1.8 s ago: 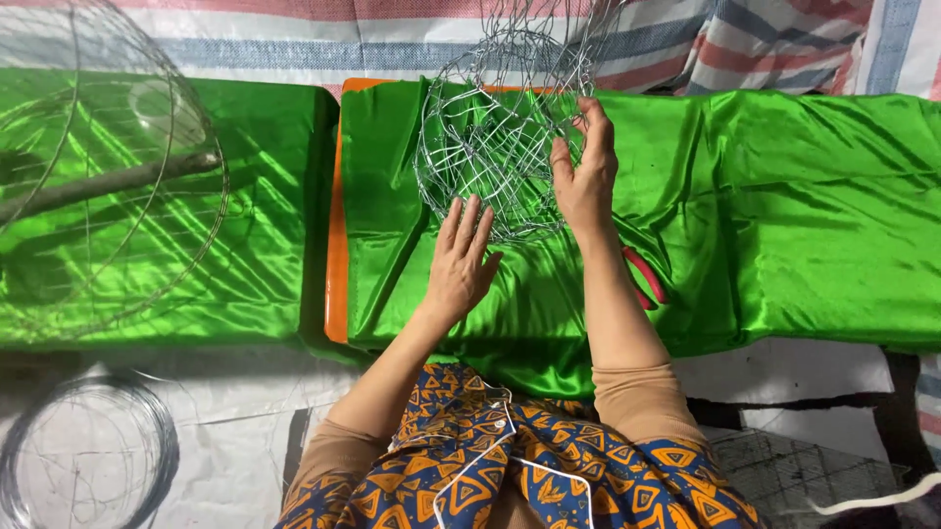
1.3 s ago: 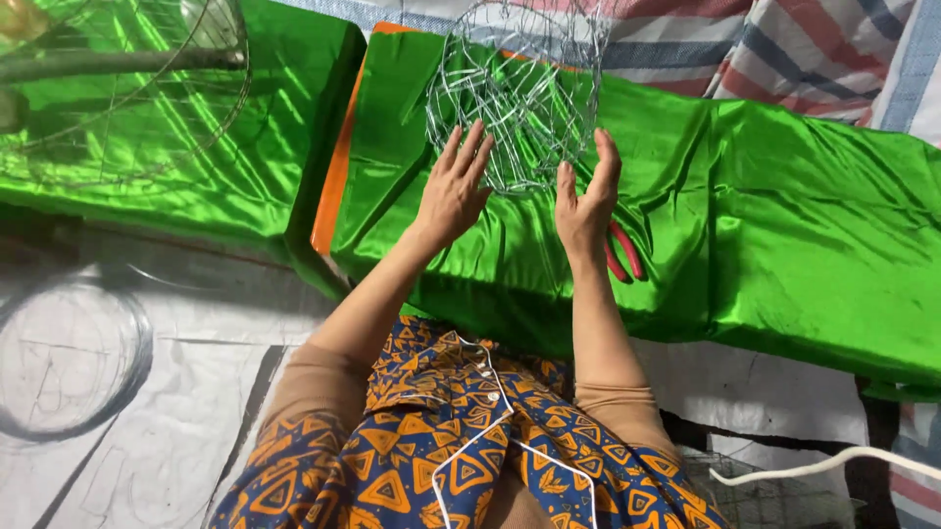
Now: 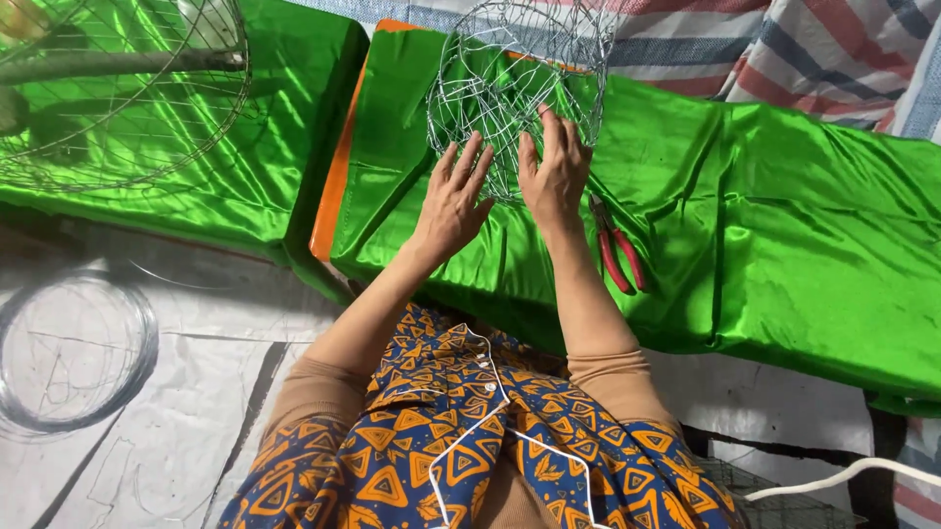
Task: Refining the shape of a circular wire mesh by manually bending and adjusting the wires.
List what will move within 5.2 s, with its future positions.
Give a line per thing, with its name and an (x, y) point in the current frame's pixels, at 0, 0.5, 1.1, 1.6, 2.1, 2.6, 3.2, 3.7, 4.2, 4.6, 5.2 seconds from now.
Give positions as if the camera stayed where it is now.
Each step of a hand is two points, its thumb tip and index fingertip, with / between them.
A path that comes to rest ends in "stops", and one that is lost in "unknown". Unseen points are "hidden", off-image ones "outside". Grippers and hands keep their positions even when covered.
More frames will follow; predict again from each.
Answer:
small silver wire mesh basket: (518, 97) (567, 116) (568, 116) (579, 112) (574, 110) stops
left hand: (495, 200)/(497, 148) (529, 229)/(546, 199) (495, 143)/(488, 101) (529, 144)/(503, 80) (530, 138)/(513, 83) (563, 106)/(531, 51) (537, 98)/(517, 50) (506, 78)/(521, 42) (497, 88)/(511, 63) (535, 95)/(537, 51) (574, 75)/(549, 38)
right hand: (527, 132)/(538, 109) (574, 152)/(585, 145) (606, 153)/(611, 142) (602, 163)/(615, 146) (598, 167)/(611, 147) (594, 167)/(608, 148) (587, 163)/(599, 147) (594, 168)/(606, 149) (619, 159)/(627, 139) (617, 159)/(625, 140) (612, 163)/(620, 143)

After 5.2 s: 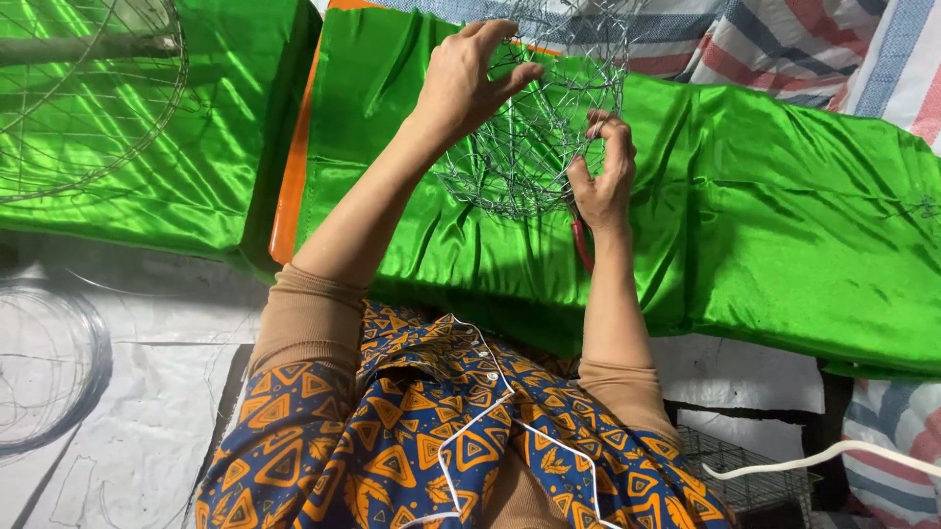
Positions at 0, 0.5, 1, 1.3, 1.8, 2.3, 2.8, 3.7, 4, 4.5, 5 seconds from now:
left hand: (541, 68)/(514, 26) (515, 40)/(507, 19) (508, 53)/(517, 45) (520, 57)/(515, 52) (502, 51)/(505, 42) (505, 52)/(514, 56) (526, 87)/(517, 54) (514, 74)/(508, 47) (487, 64)/(497, 55) (525, 101)/(507, 86) (482, 90)/(498, 77)
right hand: (583, 159)/(590, 138) (577, 158)/(583, 139) (573, 160)/(580, 139) (572, 161)/(579, 140) (570, 163)/(576, 143) (573, 165)/(582, 140) (574, 164)/(580, 142) (570, 161)/(576, 140) (569, 162)/(575, 140) (566, 159)/(573, 141) (558, 156)/(566, 137)

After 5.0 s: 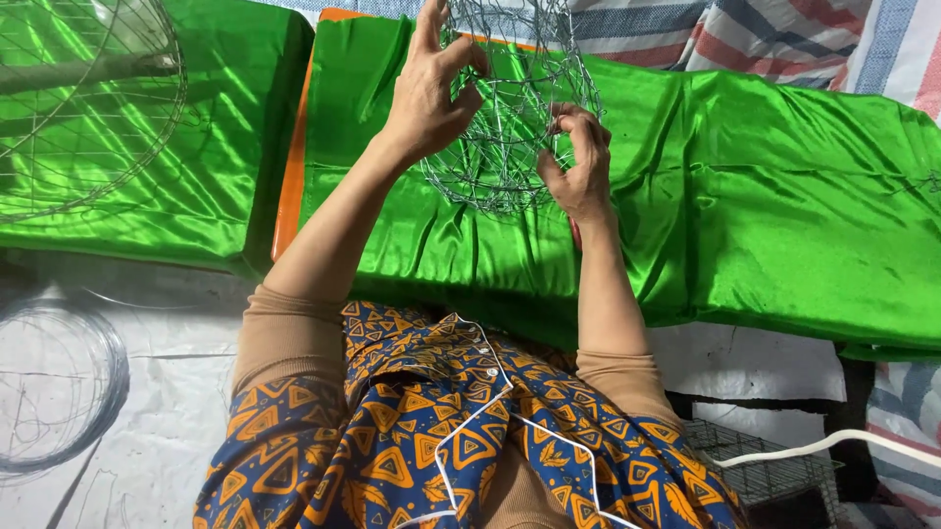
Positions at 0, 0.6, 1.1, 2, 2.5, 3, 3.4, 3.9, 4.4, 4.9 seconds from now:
left hand: (467, 89)/(481, 75) (478, 86)/(493, 73) (489, 79)/(495, 69) (486, 79)/(492, 60) (509, 83)/(491, 70) (513, 66)/(492, 70) (509, 54)/(485, 71) (515, 58)/(491, 77) (510, 54)/(488, 76) (505, 49)/(482, 79)
right hand: (546, 150)/(553, 131) (546, 148)/(558, 120) (519, 54)/(519, 20) (499, 45)/(511, 43) (505, 36)/(510, 34) (501, 38)/(513, 40) (503, 42)/(516, 37) (505, 45)/(529, 44) (507, 48)/(521, 53) (524, 36)/(512, 11)

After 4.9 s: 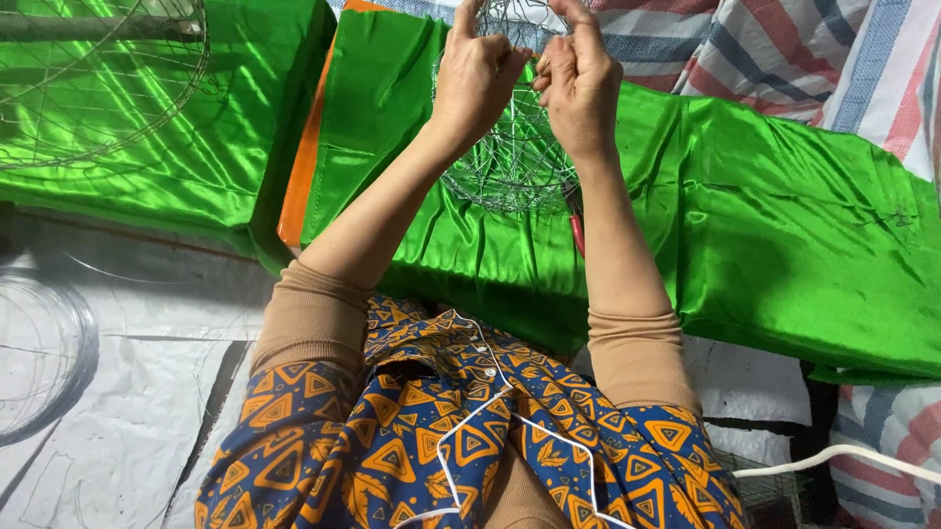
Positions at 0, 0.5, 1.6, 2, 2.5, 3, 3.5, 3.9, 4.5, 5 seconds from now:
small silver wire mesh basket: (523, 103) (512, 102) (514, 108) (516, 115) (517, 113) (518, 109) (509, 110) (506, 111) stops
left hand: (528, 51)/(503, 78) (523, 53)/(503, 80) (527, 73)/(516, 85) (538, 84)/(520, 87) (536, 90)/(522, 92) (532, 89)/(522, 86) (540, 89)/(526, 86) (536, 88)/(525, 89) (537, 91)/(523, 90) (537, 98)/(523, 93)
right hand: (554, 36)/(546, 12) (528, 51)/(527, 44) (529, 8)/(532, 32) (535, 9)/(527, 34) (537, 14)/(538, 51) (535, 21)/(538, 31) (535, 18)/(529, 39) (540, 13)/(536, 36) (538, 5)/(539, 27) (528, 2)/(542, 53)

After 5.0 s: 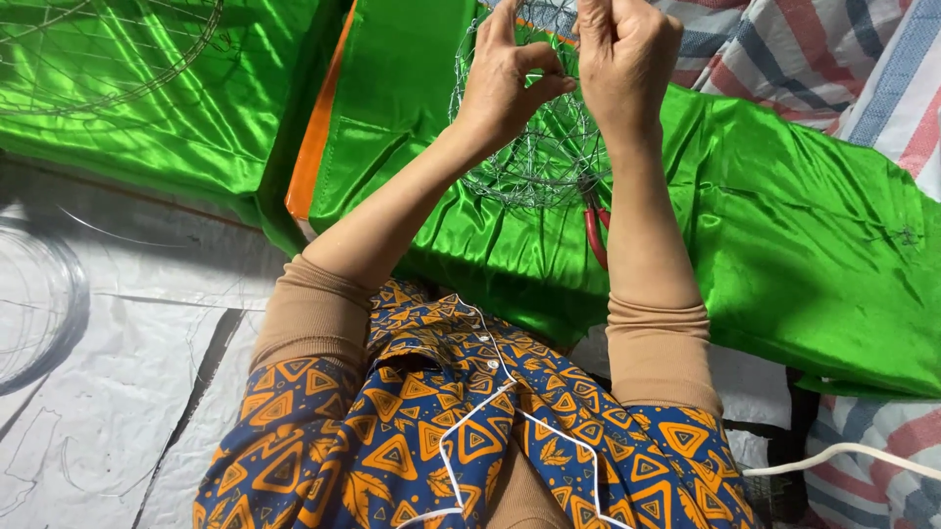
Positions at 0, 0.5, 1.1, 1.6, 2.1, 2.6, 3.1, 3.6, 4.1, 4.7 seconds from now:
small silver wire mesh basket: (537, 100) (547, 99) (570, 120) (574, 109) (567, 109) (572, 106) (565, 100) (563, 101) (558, 100) (555, 103)
left hand: (574, 88)/(560, 81) (567, 79)/(562, 62) (578, 71)/(562, 64) (578, 72)/(556, 67) (571, 67)/(545, 68) (564, 67)/(547, 66) (557, 63)/(549, 58) (553, 88)/(554, 40) (527, 91)/(504, 21) (518, 64)/(485, 7)
right hand: outside/(591, 41) (666, 165)/(623, 155) (694, 408)/(641, 491) (556, 125)/(584, 95) (558, 124)/(568, 109) (562, 130)/(571, 115) (548, 122)/(563, 101) (535, 114)/(556, 94) (541, 113)/(564, 82) (529, 110)/(552, 80)

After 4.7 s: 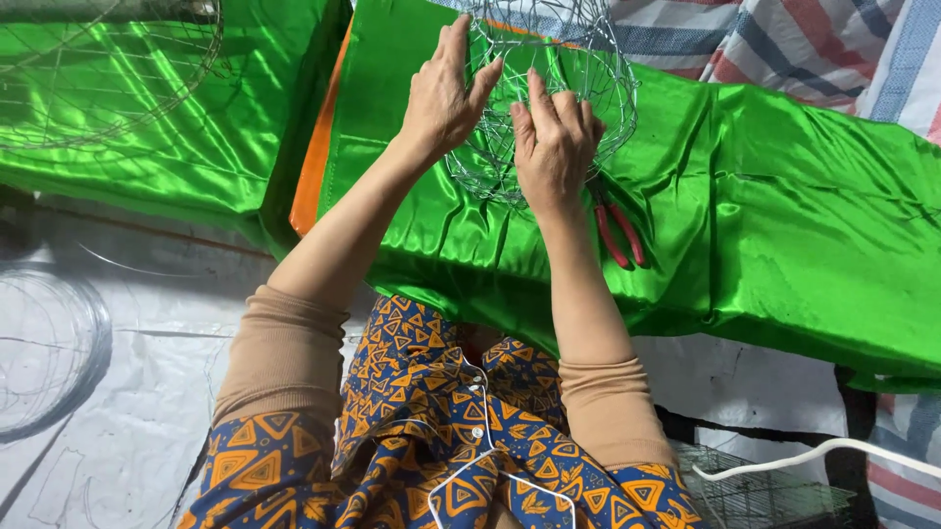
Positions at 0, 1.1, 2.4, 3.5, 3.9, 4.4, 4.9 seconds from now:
small silver wire mesh basket: (540, 94) (543, 94) (542, 101) (563, 103) (565, 101) (562, 103) (558, 106)
left hand: (499, 60)/(464, 12) (530, 61)/outside (529, 62)/(480, 6) (513, 131)/(506, 102) (539, 126)/(517, 110) (521, 116)/(509, 103) (499, 95)/(492, 83)
right hand: (513, 102)/(534, 71) (539, 116)/(551, 88) (538, 123)/(543, 81) (586, 119)/(605, 81) (577, 127)/(584, 108) (530, 139)/(530, 124) (513, 134)/(523, 136)

